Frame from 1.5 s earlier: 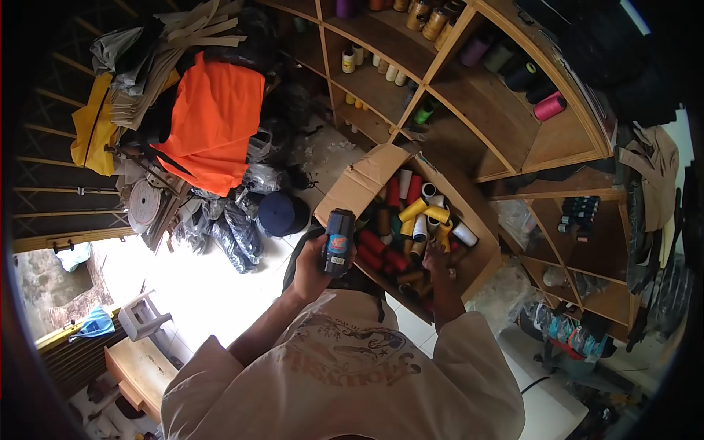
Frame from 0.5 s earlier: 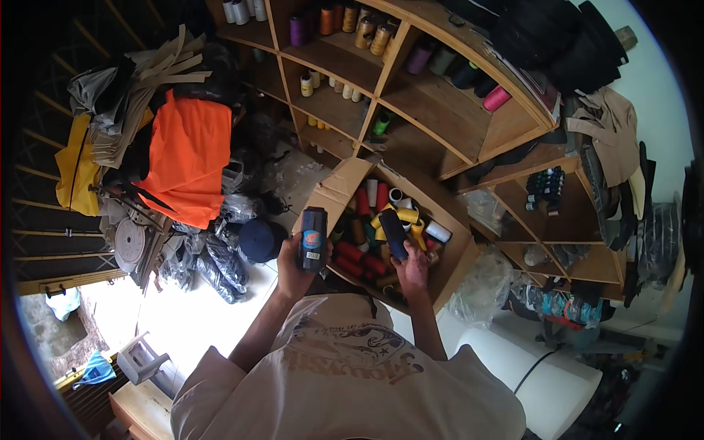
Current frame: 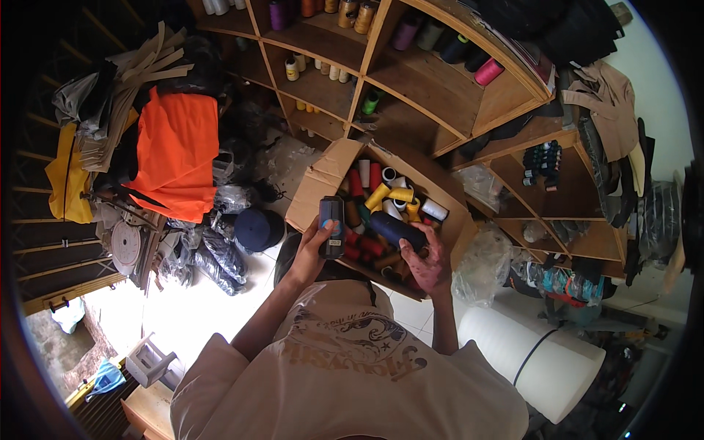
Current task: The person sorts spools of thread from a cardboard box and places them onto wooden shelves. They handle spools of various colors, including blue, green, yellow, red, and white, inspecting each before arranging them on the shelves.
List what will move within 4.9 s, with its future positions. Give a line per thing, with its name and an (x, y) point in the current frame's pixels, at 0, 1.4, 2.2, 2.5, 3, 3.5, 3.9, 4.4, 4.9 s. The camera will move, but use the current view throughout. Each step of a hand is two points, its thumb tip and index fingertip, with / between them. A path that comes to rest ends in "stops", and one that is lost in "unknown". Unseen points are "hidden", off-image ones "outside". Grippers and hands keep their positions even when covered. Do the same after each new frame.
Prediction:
wrapped dark thread spool with blue label: (331, 227) (293, 242) (363, 274) (344, 176) (339, 253) (329, 255) (279, 170) (324, 249) (342, 276)
navy blue thread spool: (398, 232) (409, 144) (406, 185) (358, 254) (362, 218) (358, 176) (307, 245) (340, 209) (376, 199)
left hand: (331, 222)/(341, 218) (320, 276)/(316, 250) (375, 277)/(376, 252) (350, 207)/(351, 175) (335, 268)/(338, 226) (347, 271)/(342, 244) (301, 206)/(294, 187) (316, 260)/(314, 220) (359, 295)/(360, 268)
right hand: (403, 243)/(416, 225) (427, 157)/(433, 135) (414, 211)/(432, 183) (378, 263)/(378, 231) (371, 232)/(377, 203) (365, 197)/(383, 169) (330, 248)/(329, 209) (346, 222)/(352, 193) (391, 214)/(400, 187)

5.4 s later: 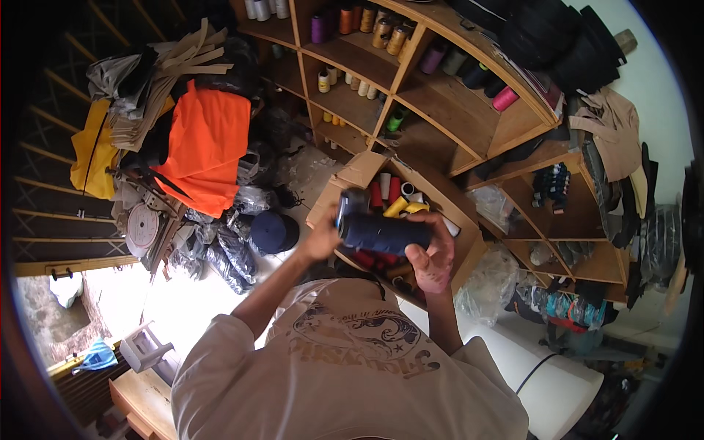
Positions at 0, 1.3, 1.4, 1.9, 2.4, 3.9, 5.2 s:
wrapped dark thread spool with blue label: (351, 207) (314, 203) (311, 200) (317, 209) (313, 199) (314, 206) (311, 196)
navy blue thread spool: (384, 233) (369, 210) (366, 210) (368, 230) (367, 210) (367, 229) (354, 229)
left hand: (368, 239)/(366, 226) (342, 214)/(341, 191) (342, 210)/(336, 190) (344, 223)/(339, 199) (344, 201)/(337, 184) (353, 231)/(335, 201) (327, 213)/(339, 191)
right hand: (401, 245)/(409, 217) (389, 220)/(391, 204) (390, 218)/(390, 208) (413, 197)/(404, 202) (381, 219)/(374, 208) (374, 200)/(375, 203) (379, 219)/(379, 218)

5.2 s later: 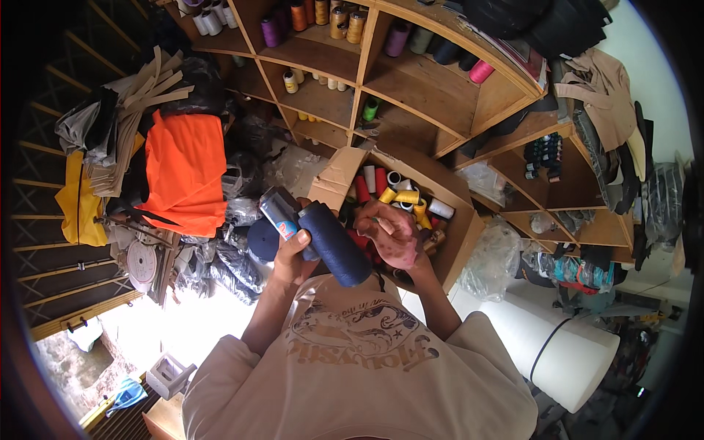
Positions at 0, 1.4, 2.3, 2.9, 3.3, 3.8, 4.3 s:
wrapped dark thread spool with blue label: (284, 219) (298, 200) (340, 199) (361, 197) (402, 143) (424, 56) hidden
navy blue thread spool: (334, 244) (348, 194) (389, 200) (400, 193) (433, 151) (438, 153) (452, 124)
left hand: (302, 236)/(313, 205) (333, 189)/(318, 195) (326, 182)/(356, 185) (346, 179)/(372, 184) (407, 138)/(399, 129) (434, 60)/(424, 47) (427, 62)/(421, 49)
right hand: (359, 229)/(359, 226) (352, 211)/(354, 182) (403, 208)/(382, 198) (407, 203)/(391, 189) (434, 159)/(431, 149) (432, 168)/(435, 155) (443, 137)/(451, 127)

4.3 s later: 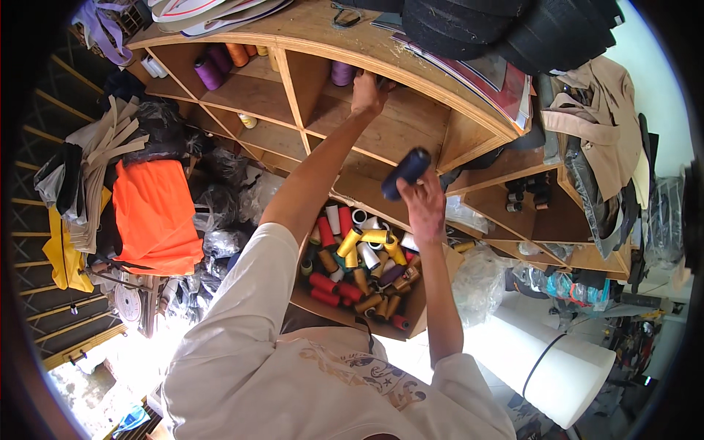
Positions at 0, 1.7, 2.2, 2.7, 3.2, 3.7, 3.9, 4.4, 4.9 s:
navy blue thread spool: (406, 174) (393, 91) (391, 84) stops
yellow thread spool: (375, 236) (375, 236) (375, 236) (383, 256) (400, 257) stops
left hand: (390, 84)/(382, 69) (362, 120)/(372, 107) (333, 321)/(337, 314) (313, 318)/(317, 311) (297, 322)/(297, 316) (287, 331)/(286, 327) (282, 333)/(282, 328) stops
right hand: (401, 182)/(413, 167) (382, 105)/(410, 97) (350, 251)/(344, 237) (364, 265)/(358, 256) (355, 273)/(352, 260) (376, 253)/(370, 248) (372, 251)/(366, 250) (373, 254)/(372, 251) (373, 257)/(374, 252)

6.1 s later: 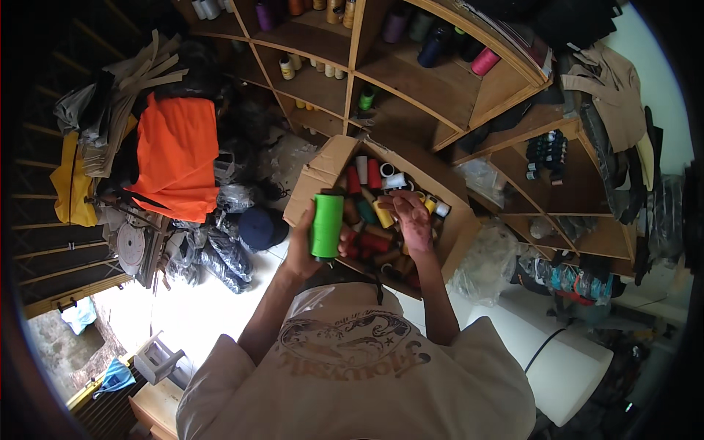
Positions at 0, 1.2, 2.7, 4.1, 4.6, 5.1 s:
large bright green thread spool: (327, 225) (314, 241) (311, 256) (304, 254) stops
red thread spool: (344, 232) (344, 232) (344, 232) (359, 232) (384, 236) (375, 237)
left hand: (312, 203)/(349, 213) (295, 218)/(333, 226) (295, 235)/(328, 243) (289, 233)/(322, 239) stops
right hand: (395, 204)/(390, 198) (392, 247)/(402, 230) (396, 249)/(396, 244) (366, 244)/(373, 228) (388, 244)/(394, 231) (380, 246)/(387, 229)

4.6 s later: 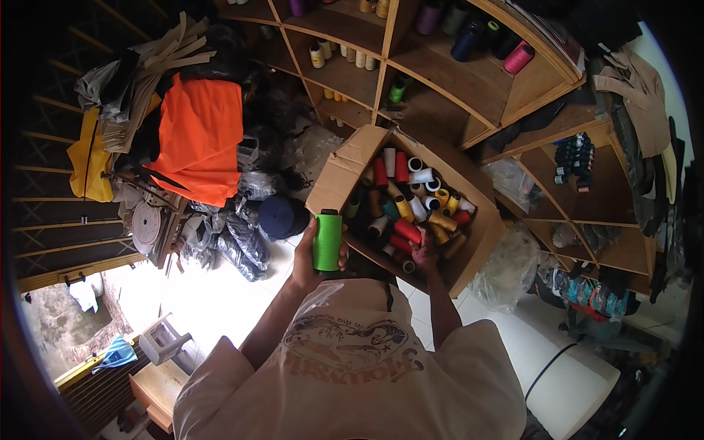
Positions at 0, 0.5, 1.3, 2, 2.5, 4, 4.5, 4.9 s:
large bright green thread spool: (327, 242) (326, 240) (322, 238) (327, 236) (326, 239) (353, 206) (352, 199) (377, 182)
left hand: (311, 219)/(344, 228) (310, 219)/(344, 227) (306, 217)/(340, 226) (310, 214)/(343, 224) (309, 217)/(342, 225) (348, 207)/(333, 158) (300, 167)/(307, 167) (283, 194)/(285, 182)
right hand: (410, 241)/(417, 228) (402, 242)/(410, 226) (382, 207)/(394, 188) (371, 209)/(379, 201) (388, 179)/(405, 163) (367, 232)/(377, 201) (370, 223)/(378, 191) (403, 195)/(394, 182)

